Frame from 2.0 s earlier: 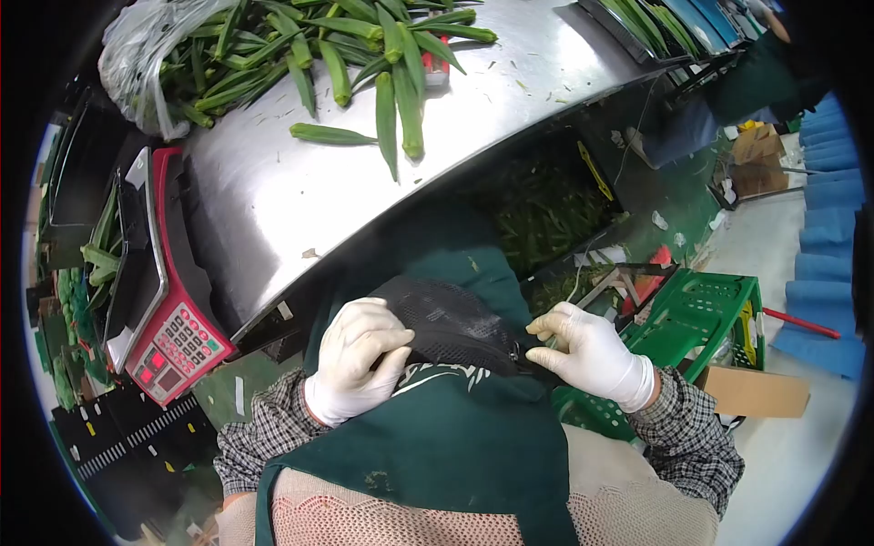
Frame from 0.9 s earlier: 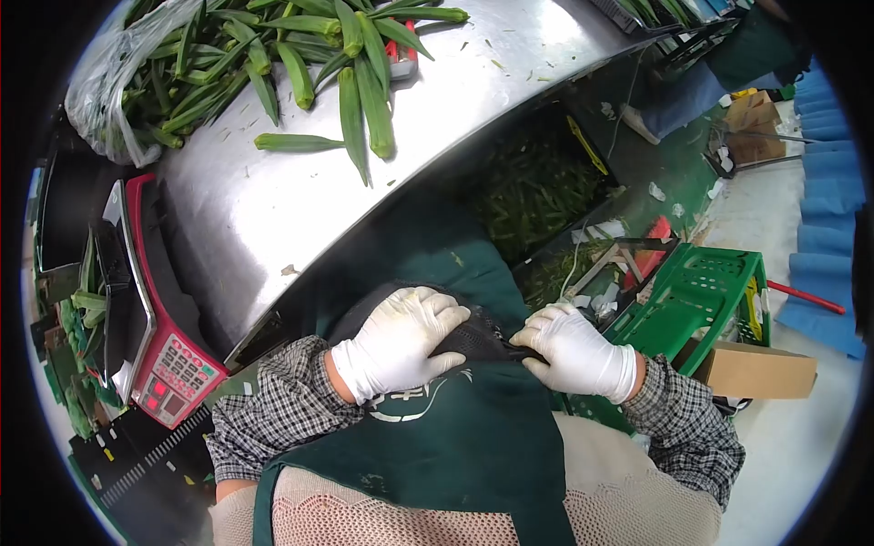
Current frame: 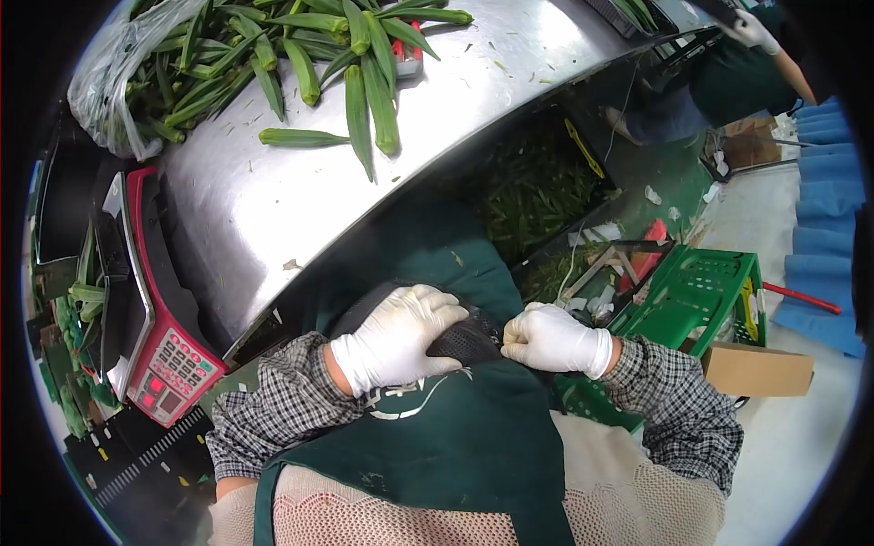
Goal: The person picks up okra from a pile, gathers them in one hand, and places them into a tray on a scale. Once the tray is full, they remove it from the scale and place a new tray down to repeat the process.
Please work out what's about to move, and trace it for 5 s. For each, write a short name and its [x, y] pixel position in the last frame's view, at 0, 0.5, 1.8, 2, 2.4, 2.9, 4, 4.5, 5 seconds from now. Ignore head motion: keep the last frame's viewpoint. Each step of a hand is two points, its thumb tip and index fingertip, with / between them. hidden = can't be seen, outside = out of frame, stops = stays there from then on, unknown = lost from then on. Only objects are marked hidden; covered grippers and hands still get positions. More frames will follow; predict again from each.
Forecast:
bunch of okra pods: hidden hidden hidden hidden hidden hidden [233, 190] [234, 208] [244, 200]
left hand: [451, 371]/[464, 311] [444, 358]/[446, 294] [448, 352]/[454, 297] [439, 354]/[438, 288] [441, 355]/[434, 289] [399, 304]/[413, 247] [248, 188]/[262, 177] [246, 201]/[259, 170] [254, 195]/[271, 165]
right hand: [508, 351]/[512, 346] [499, 334]/[508, 335] [504, 352]/[512, 350] [499, 346]/[510, 344] [494, 342]/[501, 339] [402, 162]/[402, 112] outside [261, 78]/[258, 47] [324, 24]/[313, 39]

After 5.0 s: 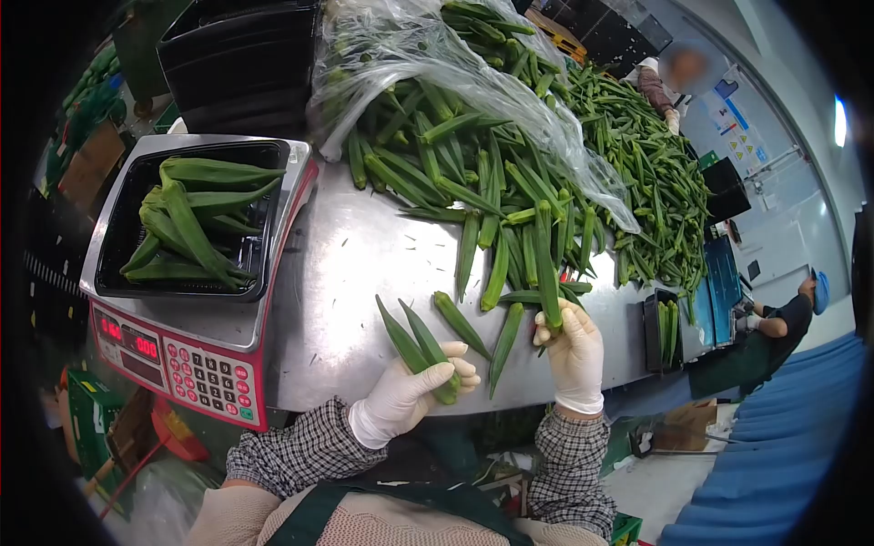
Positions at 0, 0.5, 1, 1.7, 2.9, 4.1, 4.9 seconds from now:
bunch of okra pods: [421, 349] [394, 333] [411, 353] [420, 352] [421, 357] [413, 351] [240, 450]
left hand: [445, 366]/[459, 349] [423, 358]/[448, 339] [416, 365]/[447, 347] [436, 366]/[459, 352] [422, 361]/[465, 351] [440, 369]/[450, 349] [274, 491]/[262, 437]
right hand: [568, 310]/[548, 300] [398, 432]/[393, 411] [397, 453]/[392, 429] [460, 384]/[438, 351] [545, 332]/[530, 310] [428, 414]/[440, 375] [191, 247]/[194, 169]

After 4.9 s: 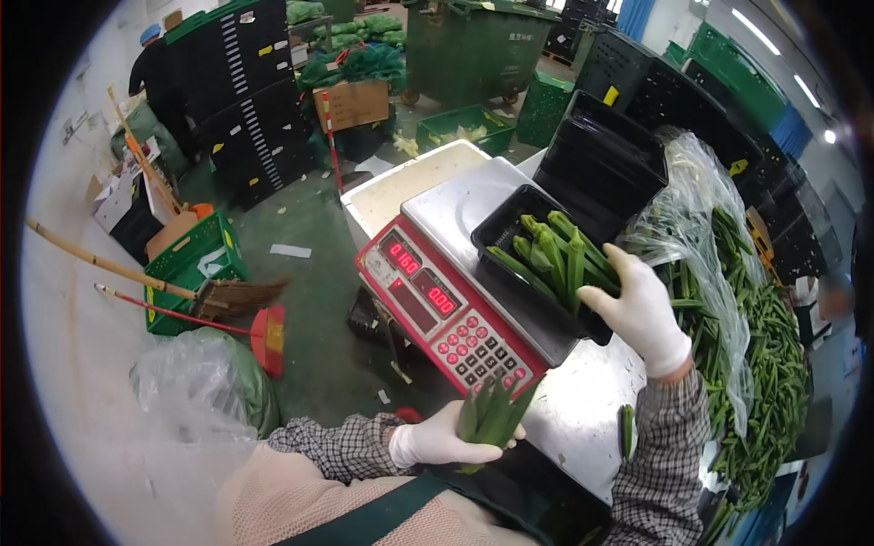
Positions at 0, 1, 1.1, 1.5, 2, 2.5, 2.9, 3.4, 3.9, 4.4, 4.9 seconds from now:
bunch of okra pods: [492, 416] [411, 243] [429, 225] [519, 183] [616, 208] [501, 89] [503, 112] [543, 137] [601, 177] [574, 180] [429, 209]
left hand: [495, 456]/[517, 418] [442, 290]/[449, 217] [464, 275]/[468, 204] [520, 236]/[537, 158] [598, 230]/[603, 208] [513, 134]/[519, 109] [499, 159]/[512, 129] [538, 179]/[551, 151] [566, 209]/[578, 180] [564, 211]/[578, 200] [432, 228]/[457, 208]
right hand: [590, 291]/[610, 252] [581, 274]/[600, 275] [563, 286]/[585, 297] [598, 300]/[605, 295] [628, 310]/[635, 309] [640, 284]/[641, 279] [612, 274]/[606, 258] [611, 241]/[611, 225] [634, 208]/[630, 197] [630, 209]/[627, 189] [628, 299]/[615, 307]

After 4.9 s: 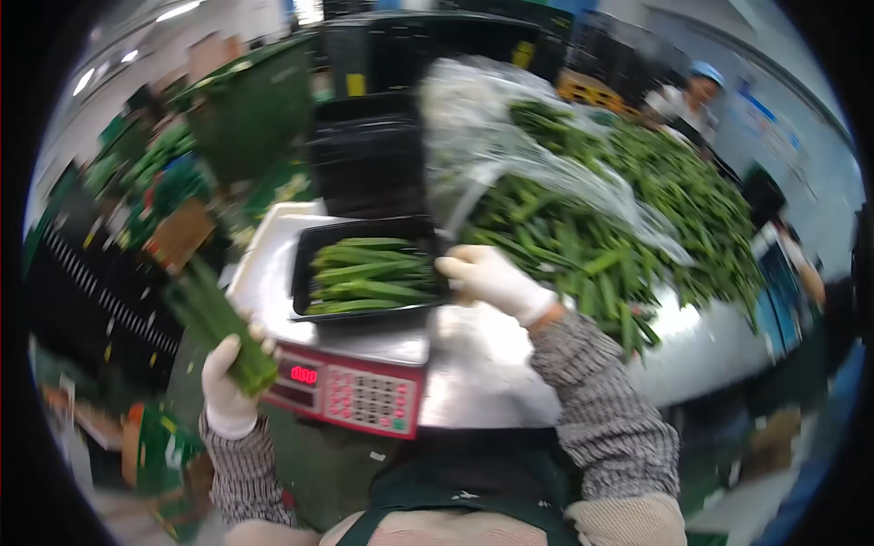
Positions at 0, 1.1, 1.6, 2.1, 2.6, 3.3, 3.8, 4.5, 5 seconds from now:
black plastic tray: [369, 270] [731, 339] stops
black plastic tray: hidden hidden [359, 117] [329, 224] [349, 288] stops
bunch of okra pods: [221, 328] [257, 321] [188, 370] [166, 342] [360, 284] [352, 302] stops
bunch of okra pods: hidden hidden hidden hidden hidden [601, 365] [536, 389] [538, 376] [549, 376]
left hand: [230, 341]/[243, 308] [283, 332]/[281, 303] [210, 376]/[200, 350] [194, 342]/[175, 314] [340, 311]/[347, 273] [565, 415]/[570, 404] [536, 371]/[551, 359] [543, 361]/[554, 359] [560, 376]/[570, 369]
right hand: [439, 263]/[441, 273] [697, 296]/[714, 279] [401, 138]/[401, 133] [384, 264]/[382, 260] [568, 378]/[577, 355] [600, 372]/[607, 375] [575, 369]/[579, 357] [648, 301]/[639, 292] [584, 344]/[577, 330]

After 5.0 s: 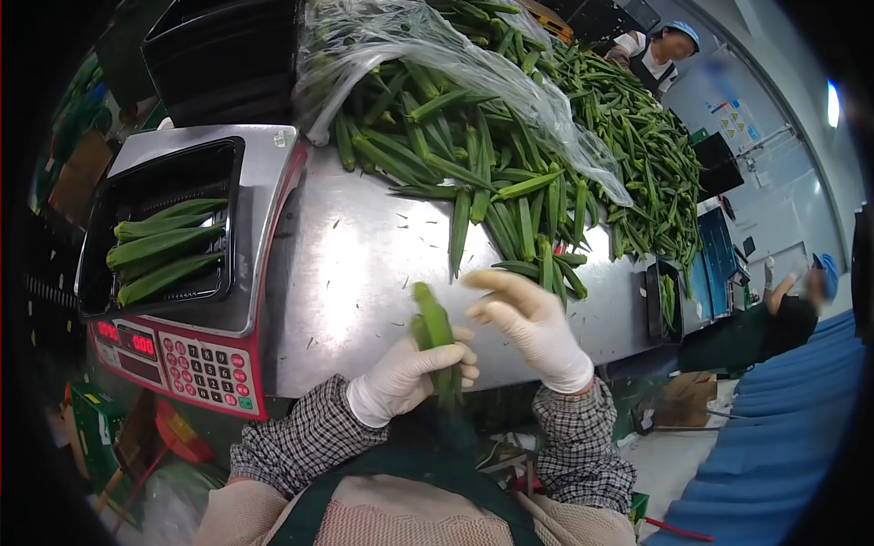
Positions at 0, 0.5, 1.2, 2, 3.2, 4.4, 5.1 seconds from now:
bunch of okra pods: [437, 341] [433, 336] [431, 332] [431, 340] [433, 346] [415, 343] [415, 348]
left hand: [451, 345]/[467, 332] [453, 349]/[459, 323] [443, 339]/[454, 318] [440, 334]/[452, 310] [430, 336]/[457, 312] [419, 336]/[441, 311] [417, 335]/[442, 305]
right hand: [488, 304]/[479, 280] [549, 292]/[562, 279] [458, 378]/[453, 348] [552, 316]/[536, 306] [575, 314]/[576, 279] [525, 185]/[527, 163] [508, 254]/[487, 244]

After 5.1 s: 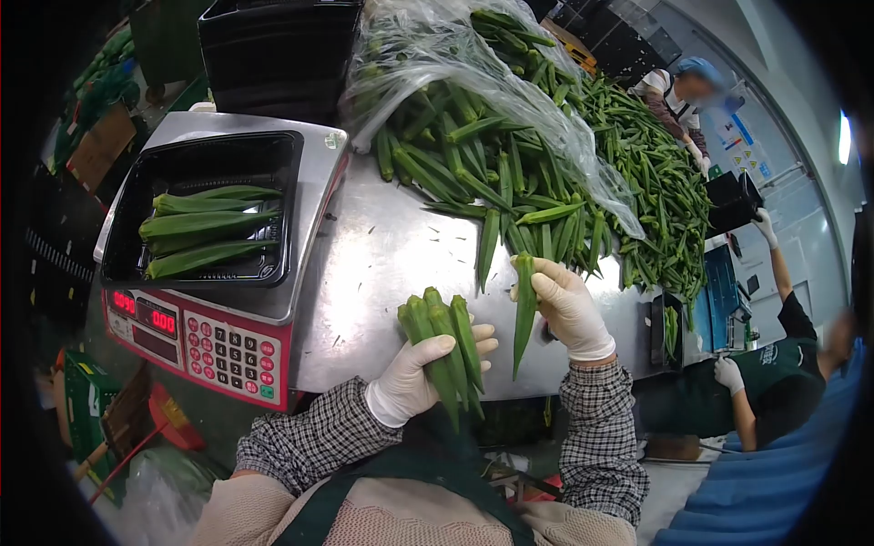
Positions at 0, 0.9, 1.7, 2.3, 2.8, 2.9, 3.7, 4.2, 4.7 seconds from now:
long okra pod: hidden hidden [568, 293] [569, 411] hidden hidden hidden hidden hidden
short okra pod: [536, 289] [536, 289] [536, 289] [536, 289] [536, 289] [536, 289] [536, 289] [521, 332] [504, 373]
left hand: [449, 340]/[470, 315] [451, 341]/[463, 319] [451, 345]/[464, 325] [453, 348]/[467, 326] [453, 349]/[467, 326] [455, 351]/[469, 327] [453, 350]/[468, 325] [441, 343]/[468, 317] [420, 333]/[469, 313]
right hand: [536, 273]/[515, 263] [579, 316]/[581, 303] [621, 288]/[596, 290] [602, 357]/[597, 364] [524, 265]/[542, 242] [522, 273]/[539, 251] [569, 289]/[538, 273] [484, 369]/[488, 330] [522, 375]/[511, 356]

